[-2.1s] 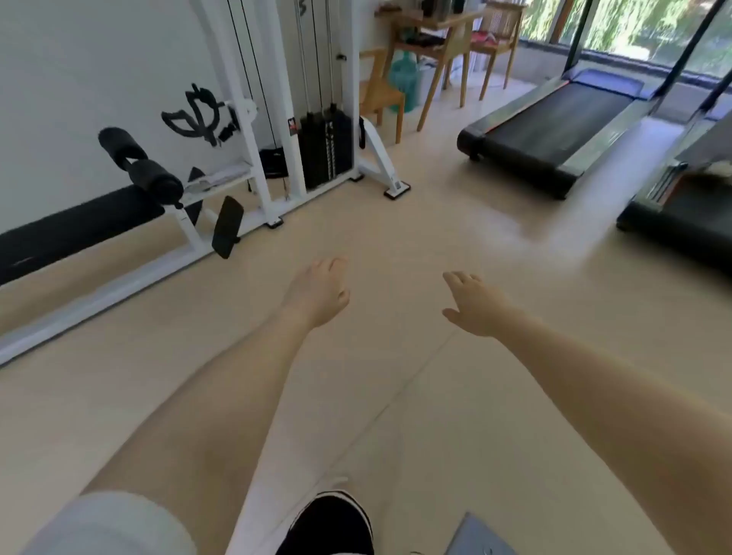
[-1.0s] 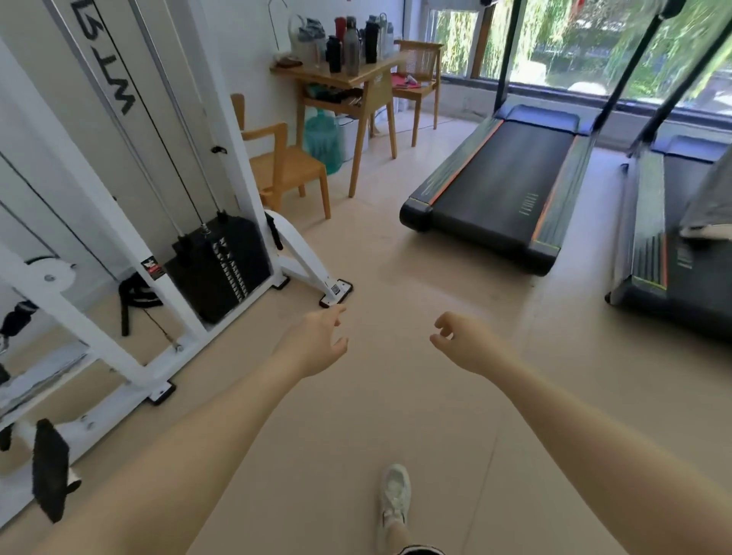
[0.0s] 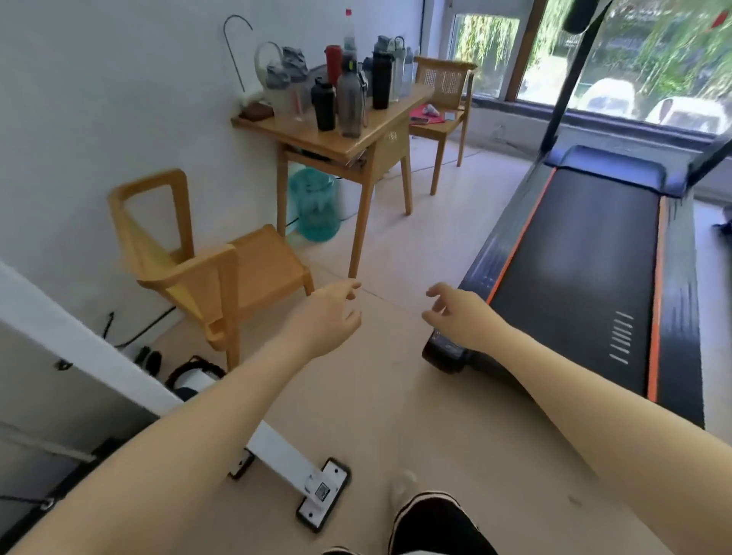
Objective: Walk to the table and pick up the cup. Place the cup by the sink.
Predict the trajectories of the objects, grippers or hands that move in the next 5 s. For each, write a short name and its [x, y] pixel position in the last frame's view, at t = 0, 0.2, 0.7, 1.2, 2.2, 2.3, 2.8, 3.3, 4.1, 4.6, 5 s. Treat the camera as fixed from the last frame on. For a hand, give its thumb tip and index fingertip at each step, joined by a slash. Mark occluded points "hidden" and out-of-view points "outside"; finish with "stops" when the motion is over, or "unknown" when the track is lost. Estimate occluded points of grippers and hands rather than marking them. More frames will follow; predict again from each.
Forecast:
tall black shaker bottle: [381, 80] [381, 80] [381, 80] [381, 80] [385, 74] [384, 74] outside outside [247, 56] [256, 84] [261, 84]
clear bottle with white lid and blue loop: hidden [397, 66] [397, 66] [397, 66] [394, 62] [393, 62] outside outside [271, 38] [275, 69] [277, 69]
left hand: [358, 307]/[360, 277] [364, 233]/[364, 214] [371, 84]/[370, 76] [392, 8]/outside [395, 67]/[380, 52] [394, 66]/[380, 52] outside outside [256, 50]/[235, 28] [265, 80]/[250, 66] [262, 80]/[254, 62]
right hand: [421, 310]/[425, 291] [417, 242]/[422, 231] [411, 96]/[413, 93] [405, 44]/[406, 42] [397, 53]/[387, 39] [396, 52]/[386, 39] outside outside [263, 24]/[253, 6] [277, 63]/[262, 53] [279, 62]/[264, 54]

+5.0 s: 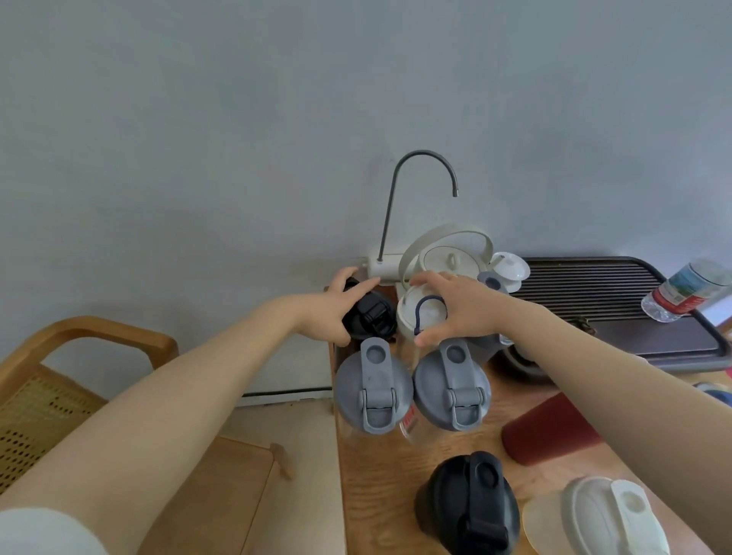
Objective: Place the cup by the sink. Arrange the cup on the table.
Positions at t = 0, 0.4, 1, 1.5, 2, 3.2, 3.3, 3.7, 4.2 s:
clear bottle with white lid and blue loop: [420, 317] [427, 318] [434, 323] stops
tall smoky gray shaker bottle: [491, 288] [491, 288] [492, 325] [515, 348] [543, 383] [527, 340] stops
short black shaker bottle: [468, 503] [468, 503] [468, 503] [468, 503] [468, 503] [491, 528] [484, 525] [530, 488] [508, 433]
red thermos bottle: [549, 430] [549, 430] [549, 430] [549, 430] [549, 430] [561, 425] [558, 424] [566, 420] [560, 418]
left hand: [349, 341]/[378, 277] [391, 304]/[394, 303] [396, 311]/[379, 260] [460, 334]/[455, 284] [417, 402]/[373, 331] [480, 550]/[543, 476] outside/[545, 486] [514, 517]/[586, 468] [500, 424]/[530, 399]
right hand: [412, 341]/[408, 280] [414, 337]/[410, 284] [475, 312]/[476, 269] [497, 349]/[500, 280] [497, 350]/[503, 310] [570, 421]/[591, 354] [577, 424]/[586, 357] [590, 429]/[588, 360] [584, 426]/[592, 361]

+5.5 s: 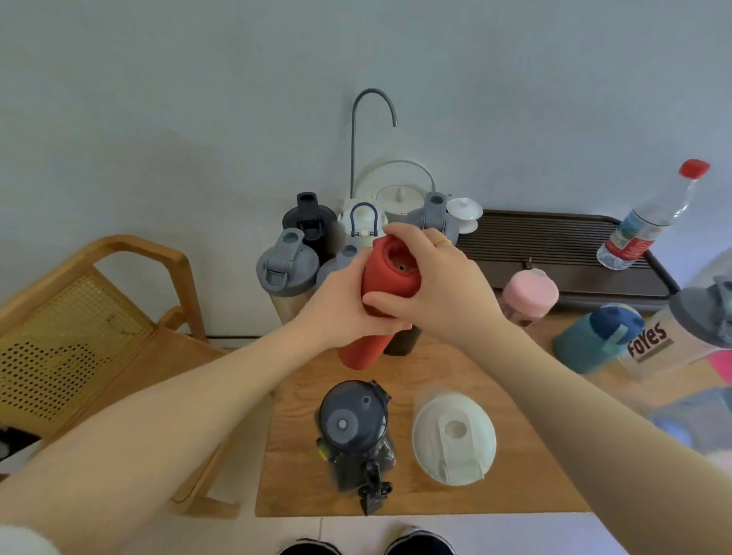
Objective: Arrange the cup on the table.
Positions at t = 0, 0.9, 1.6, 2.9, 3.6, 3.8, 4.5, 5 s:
red thermos bottle: [382, 298] [377, 337] [363, 339] [320, 346] [324, 349] [323, 349] [314, 357] [283, 347]
frosted shaker with white lid: [453, 435] [450, 443] [435, 406] [421, 361] [436, 365] [442, 371] [399, 368] [366, 366]
left hand: [414, 322]/[400, 244] [392, 366]/[394, 300] [377, 374]/[378, 297] [323, 358]/[356, 300] [333, 357]/[355, 304] [331, 358]/[355, 304] [322, 360]/[357, 295] [283, 346]/[326, 294]
right hand: [360, 293]/[377, 215] [449, 423]/[432, 375] [436, 447]/[425, 368] [414, 406]/[414, 355] [428, 449]/[427, 406] [419, 418]/[430, 403] [392, 369]/[407, 332] [366, 375]/[374, 333]

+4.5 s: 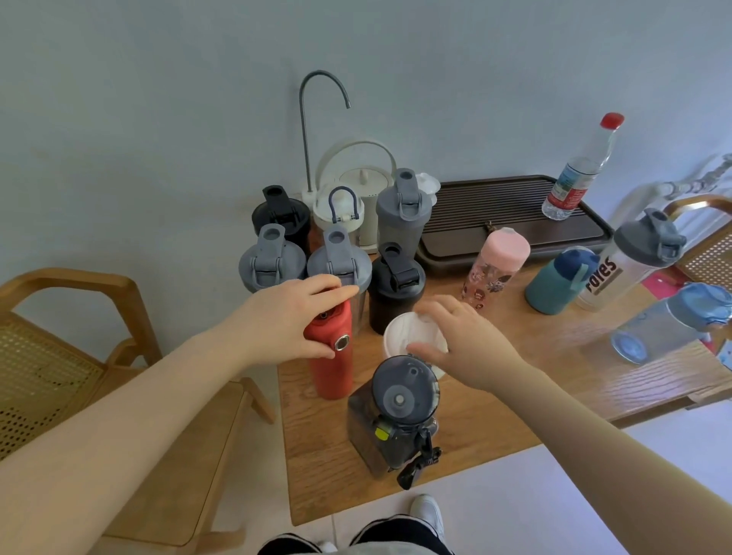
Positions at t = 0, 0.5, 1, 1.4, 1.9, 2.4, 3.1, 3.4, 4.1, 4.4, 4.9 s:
clear shaker with gray lid and red lettering: [340, 263] [340, 263] [335, 280] [341, 276] [342, 265] stops
short black shaker bottle: [396, 286] [396, 286] [396, 286] [396, 286] [401, 278] [435, 282] [435, 282] [435, 282] [421, 270] [457, 297] [468, 307]
red thermos bottle: [331, 349] [296, 346] [292, 329] stops
frosted shaker with white lid: [413, 341] [379, 347] [384, 345] [384, 345] [384, 345] [404, 338] [393, 352] [382, 344] [341, 333] stops
dark transparent bottle with strap and green button: [393, 417] [393, 417] [393, 417] [393, 417] [393, 417] [393, 417] [476, 378] [465, 338] [442, 322] [440, 316] [428, 258]
left hand: [342, 349]/[363, 277] [297, 345]/[331, 283] [292, 278]/[261, 229] [301, 260]/[262, 248] [341, 294]/[350, 268] [410, 326]/[437, 310] [410, 372]/[418, 308] [393, 364]/[403, 303] [475, 354]/[446, 286] [471, 344]/[436, 300] [459, 273]/[396, 242]
right hand: [409, 343]/[412, 306] [384, 355]/[380, 313] [332, 291]/[324, 228] [340, 275]/[339, 223] [393, 298]/[407, 255] [422, 322]/[410, 288] [487, 368]/[489, 302] [468, 333]/[464, 276] [425, 300]/[403, 243] [459, 314]/[435, 259] [469, 320]/[472, 247]

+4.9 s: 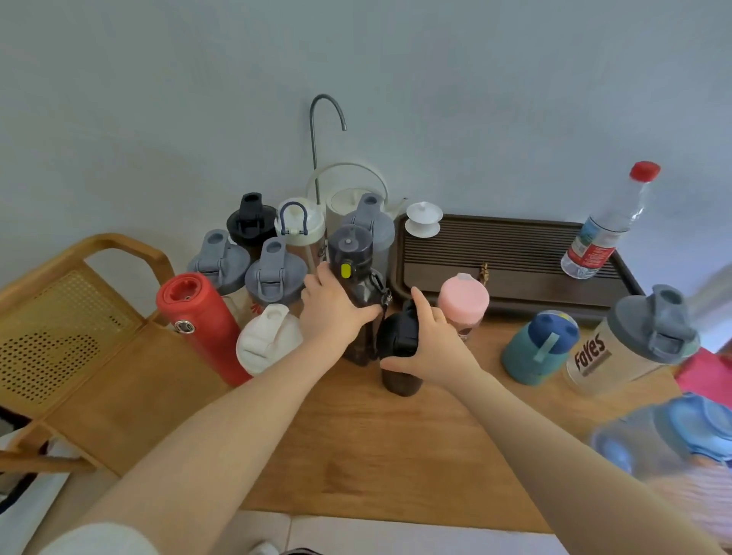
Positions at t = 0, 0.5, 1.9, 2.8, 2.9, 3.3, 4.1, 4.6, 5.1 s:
short black shaker bottle: [400, 347] [355, 360] [341, 351] stops
teal bottle with dark blue lid: [540, 347] [540, 347] [540, 347] [509, 377] [475, 388] [413, 380] [421, 387] [421, 387] [423, 376]
light blue transparent bottle: [663, 437] [663, 437] [663, 437] [572, 401] [549, 386] [457, 366] [468, 371] [472, 367] [471, 379]
Foyes shaker with gray lid: [630, 341] [630, 341] [630, 341] [630, 341] [630, 341] [630, 341] [604, 329] [466, 288] [471, 293]
left hand: [383, 308]/[327, 263] [340, 320]/[324, 283] [398, 378]/[425, 340] [523, 376]/[539, 340] [495, 387]/[512, 349] [417, 372]/[428, 331] [501, 384]/[493, 327] [474, 394]/[466, 315] [413, 412]/[421, 342]
right hand: [380, 359]/[411, 284] [336, 373]/[365, 315] [460, 311]/[481, 266] [585, 403]/[606, 357] [555, 390]/[574, 343] [450, 372]/[461, 324] [594, 320]/[650, 277] [460, 304]/[488, 245] [469, 385]/[439, 343]

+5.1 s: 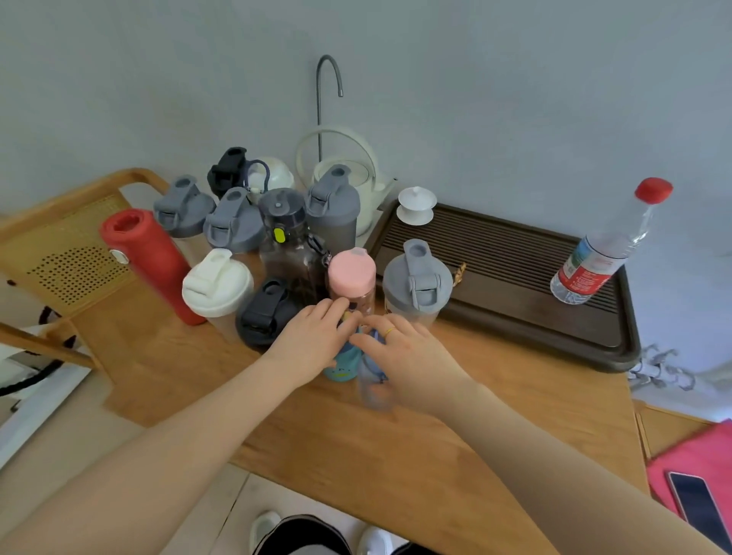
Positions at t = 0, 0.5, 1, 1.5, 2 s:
teal bottle with dark blue lid: [344, 359] [341, 338] stops
left hand: [319, 390]/[345, 324] [321, 362]/[346, 307] [165, 303]/[106, 248] [169, 302]/[159, 262] [143, 345]/[147, 294]
right hand: [367, 377]/[351, 328] [358, 365]/[357, 328] [215, 351]/[207, 287] [235, 339]/[213, 292] [244, 341]/[233, 286]

